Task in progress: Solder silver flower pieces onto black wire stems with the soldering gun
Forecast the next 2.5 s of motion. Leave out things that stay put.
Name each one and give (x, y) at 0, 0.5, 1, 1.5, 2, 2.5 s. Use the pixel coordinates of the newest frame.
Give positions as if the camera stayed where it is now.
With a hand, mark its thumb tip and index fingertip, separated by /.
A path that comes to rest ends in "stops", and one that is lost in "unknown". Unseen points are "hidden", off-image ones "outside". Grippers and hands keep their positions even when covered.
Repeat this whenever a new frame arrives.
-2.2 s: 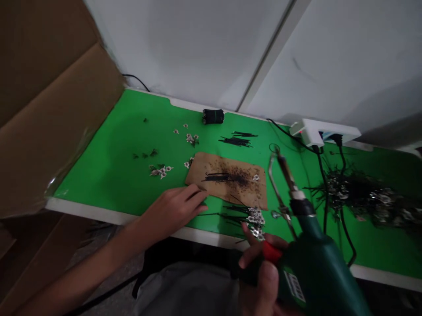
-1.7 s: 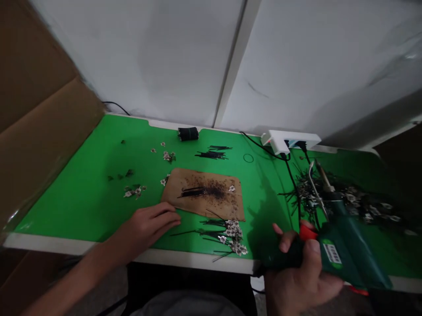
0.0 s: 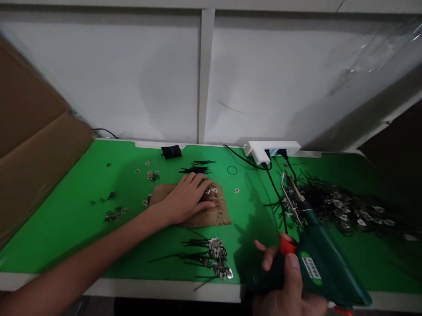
green soldering gun: (320, 262) outside (340, 140) (324, 141) (325, 141) (337, 143)
a few silver flower pieces: (209, 191) (208, 188) (213, 190) (217, 192) (218, 191) hidden
left hand: (215, 204)/(213, 185) (210, 187)/(211, 187) (216, 195)/(209, 195) (212, 184)/(214, 186) (218, 184)/(217, 183) (241, 193)/(237, 195)
right hand: (291, 250)/(294, 245) outside/(419, 167) (309, 142)/(326, 150) (298, 143)/(324, 151) (300, 142)/(323, 151) (312, 144)/(338, 152)

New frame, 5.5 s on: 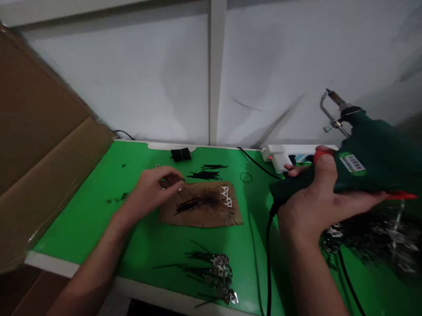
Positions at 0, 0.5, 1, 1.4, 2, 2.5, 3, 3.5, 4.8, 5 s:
green soldering gun: (364, 154) (366, 159) (366, 159) (366, 159) (366, 159) (368, 161) (369, 160) (365, 158) (337, 153) (342, 154)
small bunch of silver flower pieces: (173, 184) (223, 216) (228, 219) (232, 220) (236, 223) (237, 220) (237, 219) (235, 212) (226, 214) (226, 214)
left hand: (184, 182)/(182, 182) (229, 223)/(227, 213) (229, 219)/(230, 218) (225, 216)/(227, 218) (238, 235)/(232, 228) (233, 215)/(233, 216) (243, 223)/(233, 222) (232, 211)/(228, 207) (206, 171)/(208, 174) (205, 175)/(207, 176)
right hand: (318, 164)/(384, 174) (328, 162)/(377, 171) (328, 162)/(379, 173) (332, 163)/(376, 173) (329, 164)/(375, 176) (332, 164)/(381, 174) (334, 163)/(370, 173) (329, 161)/(379, 170) (292, 156)/(340, 163) (295, 158)/(341, 167)

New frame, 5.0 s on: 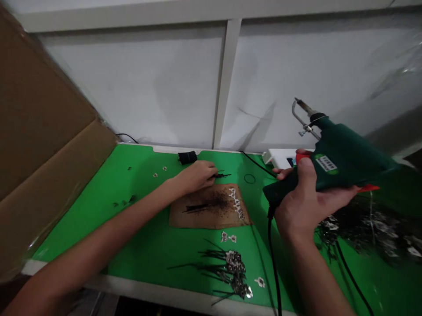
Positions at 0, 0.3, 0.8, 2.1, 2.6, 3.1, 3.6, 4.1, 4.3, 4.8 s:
green soldering gun: (338, 156) (334, 157) (333, 158) (336, 159) (331, 161) (331, 160) (327, 158) stops
bunch of black wire stems: (219, 175) (215, 177) (210, 180) (198, 206) (204, 210) (192, 218) (192, 215) (196, 218) (197, 217) (195, 213)
left hand: (211, 178)/(213, 179) (207, 179)/(211, 180) (197, 210)/(200, 210) (189, 201)/(187, 206) (202, 215)/(199, 214) (193, 242)/(193, 238) (190, 237)/(189, 246) (183, 213)/(181, 220) (190, 217)/(188, 218) (193, 223)/(190, 222)
right hand: (300, 160)/(336, 167) (299, 166)/(348, 171) (299, 168)/(344, 169) (303, 164)/(344, 170) (304, 165)/(339, 170) (302, 169)/(347, 172) (300, 171)/(343, 171) (297, 170)/(346, 170) (299, 172)/(344, 171) (297, 170)/(342, 171)

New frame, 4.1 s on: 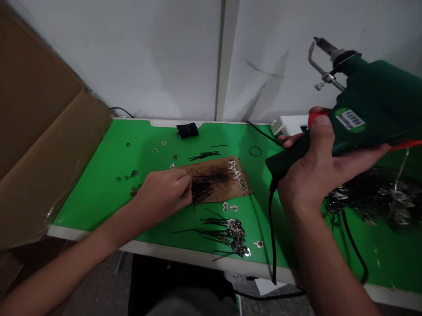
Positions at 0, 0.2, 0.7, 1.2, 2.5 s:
green soldering gun: (364, 108) (366, 108) (364, 109) (363, 109) (364, 263)
bunch of black wire stems: (198, 189) (199, 188) (198, 184) (200, 183) (184, 177)
left hand: (185, 184)/(183, 191) (192, 188)/(190, 189) (196, 194)/(193, 192) (196, 188)/(193, 188) (225, 184)/(227, 187)
right hand: (319, 127)/(387, 124) (322, 130)/(383, 126) (319, 127)/(382, 125) (318, 127)/(377, 126) (326, 257)/(332, 251)

